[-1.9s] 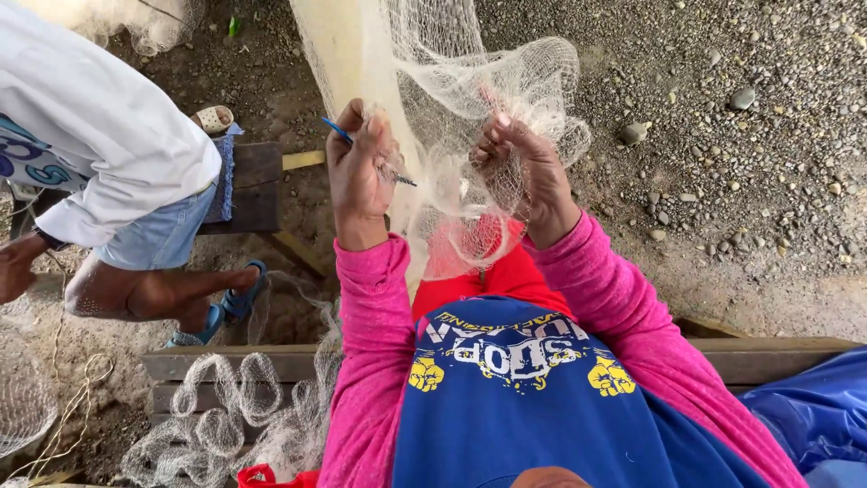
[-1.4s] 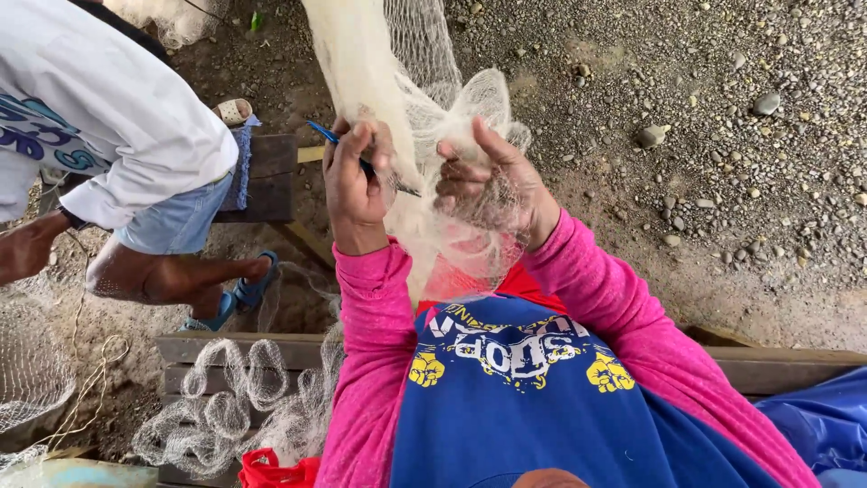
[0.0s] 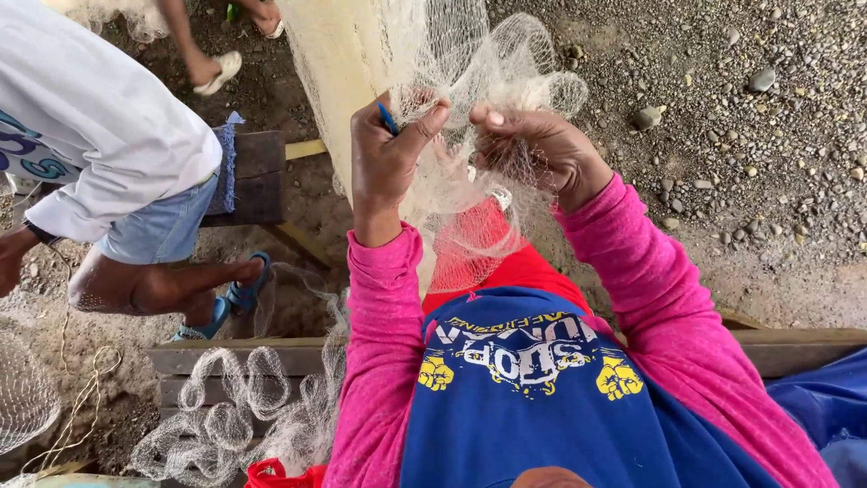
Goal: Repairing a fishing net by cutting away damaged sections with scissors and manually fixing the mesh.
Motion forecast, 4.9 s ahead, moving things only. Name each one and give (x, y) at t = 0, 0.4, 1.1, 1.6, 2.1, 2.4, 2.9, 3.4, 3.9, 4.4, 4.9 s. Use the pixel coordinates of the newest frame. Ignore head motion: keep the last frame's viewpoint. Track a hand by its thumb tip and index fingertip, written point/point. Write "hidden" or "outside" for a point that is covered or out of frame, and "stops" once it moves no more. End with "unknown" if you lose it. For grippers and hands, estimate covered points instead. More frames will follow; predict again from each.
white mesh fishing net: (440, 115) (461, 128) (466, 152) (477, 152) (481, 140) (477, 129) (468, 102) (476, 103) (486, 107) (499, 103) (514, 106)
blue netting needle: (392, 125) (405, 144) (401, 157) (402, 156) (409, 137) (416, 127) (420, 110) (430, 116) (418, 109) (431, 109) (433, 120)
left hand: (444, 111)/(442, 112) (460, 130)/(424, 162) (455, 143)/(456, 149) (457, 146)/(475, 144) (463, 140)/(483, 133) (465, 132)/(462, 138) (477, 115)/(447, 138) (492, 126)/(457, 146) (472, 111)/(479, 109) (488, 107)/(482, 115) (485, 106)/(455, 75)
right hand: (487, 126)/(473, 116) (479, 123)/(479, 118) (508, 128)/(495, 141) (518, 132)/(504, 130) (523, 130)/(506, 123) (526, 119)/(513, 125) (527, 102)/(511, 115) (527, 104)/(514, 119) (549, 99)/(529, 90) (577, 99)/(537, 83) (586, 107)/(555, 83)

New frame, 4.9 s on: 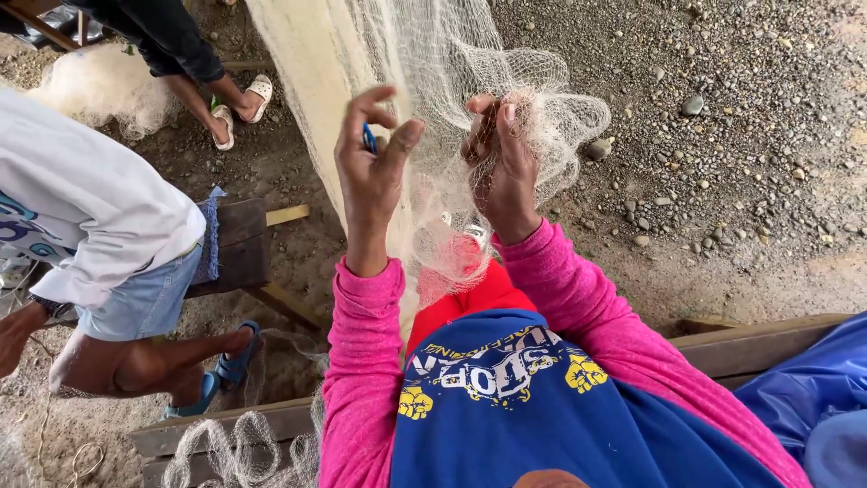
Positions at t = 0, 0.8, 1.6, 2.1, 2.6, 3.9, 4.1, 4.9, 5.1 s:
white mesh fishing net: (440, 125) (467, 75) (415, 109) (402, 107) (437, 111) (413, 118) (397, 125) (384, 139) (393, 134)
blue netting needle: (371, 141) (424, 98) (418, 261) (427, 189) (435, 189) (356, 148) (337, 152) (314, 160) (317, 163)
left hand: (412, 124)/(385, 104) (467, 92)/(459, 93) (452, 231)/(427, 192) (450, 171)/(453, 139) (460, 166)/(459, 132) (362, 119)/(354, 122) (367, 151)/(362, 112) (341, 136)/(340, 150) (340, 135)/(341, 147)
right hand: (496, 116)/(473, 103) (513, 91)/(485, 100) (472, 102)/(446, 77) (469, 163)/(430, 100) (467, 148)/(477, 121) (478, 100)/(468, 110) (449, 98)/(434, 85) (476, 99)/(454, 129) (482, 99)/(482, 105)

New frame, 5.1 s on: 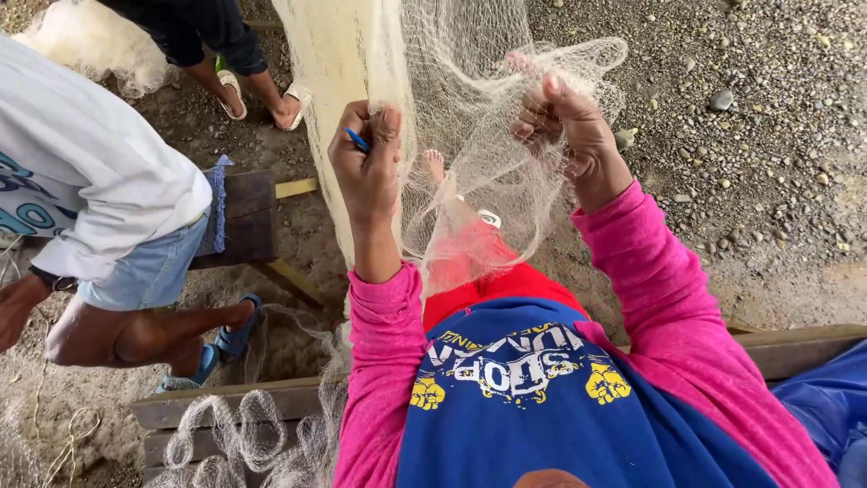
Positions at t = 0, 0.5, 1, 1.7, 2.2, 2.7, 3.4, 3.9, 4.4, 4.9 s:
white mesh fishing net: (444, 115) (471, 125) (475, 125) (460, 137) (410, 148) (415, 140) (419, 167) (438, 138) (438, 145) (443, 145)
blue netting needle: (363, 145) (348, 149) (343, 154) (380, 155) (345, 161) (355, 170) (356, 183) (361, 188) (376, 182) (367, 161)
left hand: (393, 114)/(390, 128) (374, 114)/(378, 128) (363, 120)/(372, 123) (424, 142)/(416, 140) (392, 131)/(368, 177) (403, 135)/(383, 181) (396, 157)/(376, 193) (397, 162)/(390, 188) (413, 155)/(403, 185) (408, 141)/(398, 171)
right hand: (545, 82)/(538, 87) (550, 88)/(546, 86) (601, 79)/(586, 97) (567, 85)/(554, 86) (486, 163)/(463, 193) (496, 87)/(484, 87) (479, 146)/(426, 181) (510, 84)/(493, 79) (492, 125)/(471, 125) (488, 131)/(458, 114)

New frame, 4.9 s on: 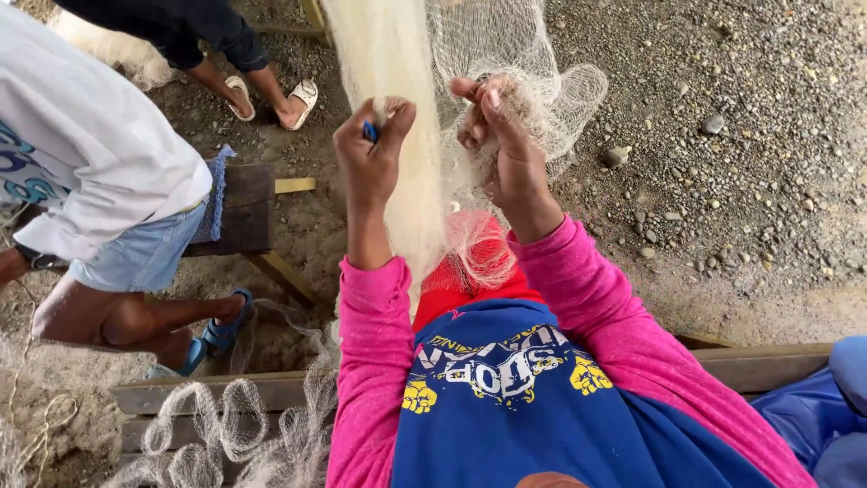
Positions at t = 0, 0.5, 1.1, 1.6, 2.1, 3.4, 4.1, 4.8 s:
white mesh fishing net: (444, 119) (446, 115) (460, 110) (461, 95) (464, 76) (463, 108) (476, 108) (476, 112)
blue netting needle: (371, 131) (357, 127) (413, 135) (423, 125) (474, 105) (564, 193) (579, 196) (575, 199)
left hand: (411, 114)/(400, 144) (391, 114)/(380, 98) (425, 112)/(429, 107) (444, 121)/(453, 105) (512, 118)/(513, 115) (601, 214)/(611, 215) (612, 218)/(622, 218) (603, 212)/(618, 216)
right hand: (488, 104)/(459, 91) (488, 98)/(449, 98) (486, 97)/(442, 89) (490, 105)/(448, 89) (484, 115)/(458, 92) (503, 91)/(497, 83) (531, 83)/(529, 75) (511, 97)/(510, 80)

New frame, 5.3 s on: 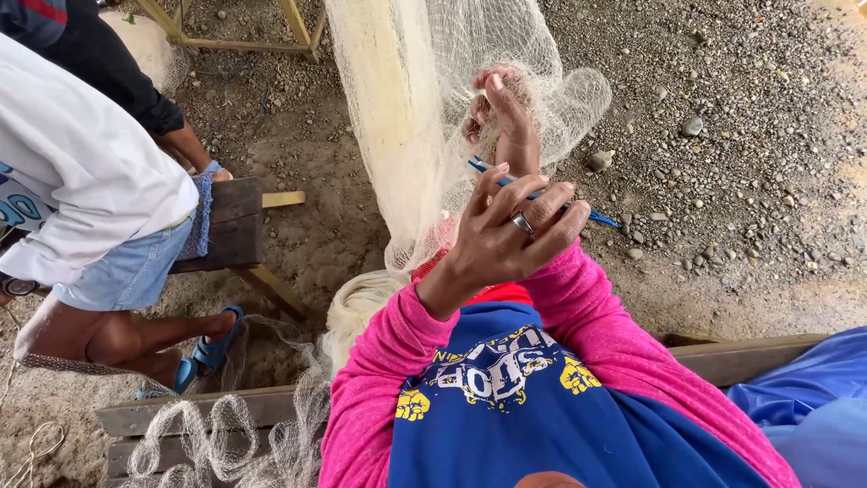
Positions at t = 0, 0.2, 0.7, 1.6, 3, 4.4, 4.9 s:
white mesh fishing net: (450, 115) (451, 116) (445, 119) (467, 120) (459, 121) (455, 126) (451, 128)
blue netting needle: (543, 194) (545, 194) (546, 198) (552, 201) (570, 208) (595, 224) (596, 225)
left hand: (571, 206)/(585, 206) (571, 204)/(584, 206) (576, 209)/(587, 213) (576, 209)/(592, 210) (594, 220)/(616, 220) (624, 250)/(640, 245) (625, 252)/(642, 248)
right hand: (490, 86)/(473, 90) (487, 96)/(475, 92) (476, 114)/(475, 111) (513, 88)/(507, 78) (498, 98)/(497, 115) (492, 102)/(491, 108) (489, 105)/(482, 110)

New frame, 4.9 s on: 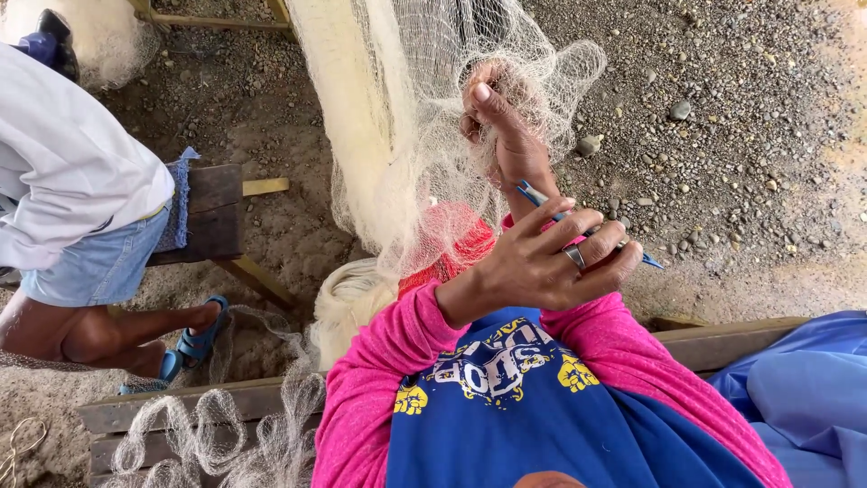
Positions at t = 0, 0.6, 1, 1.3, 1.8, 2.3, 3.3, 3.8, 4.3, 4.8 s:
white mesh fishing net: (436, 119) (435, 122) (434, 125) (432, 125) (434, 127) (437, 116) (434, 118) (433, 141) (455, 141) (448, 146)
blue netting needle: (588, 225) (592, 225) (592, 228) (594, 228) (387, 115) (385, 115) (389, 106) (432, 80) (447, 60) (432, 79)
left hand: (618, 254)/(636, 249) (625, 258)/(638, 246) (626, 258)/(641, 248) (628, 260)/(644, 249) (420, 108)/(424, 101) (405, 116)/(426, 105) (405, 106)/(429, 102) (448, 91)/(463, 77) (493, 78)/(488, 71) (447, 90)/(466, 83)
right hand: (476, 95)/(469, 100) (475, 88)/(472, 94) (474, 89)/(471, 103) (469, 89)/(469, 91) (466, 112)/(457, 112) (444, 103)/(443, 107) (448, 111)/(445, 121) (458, 105)/(458, 98) (463, 97)/(443, 70) (462, 103)/(443, 86)

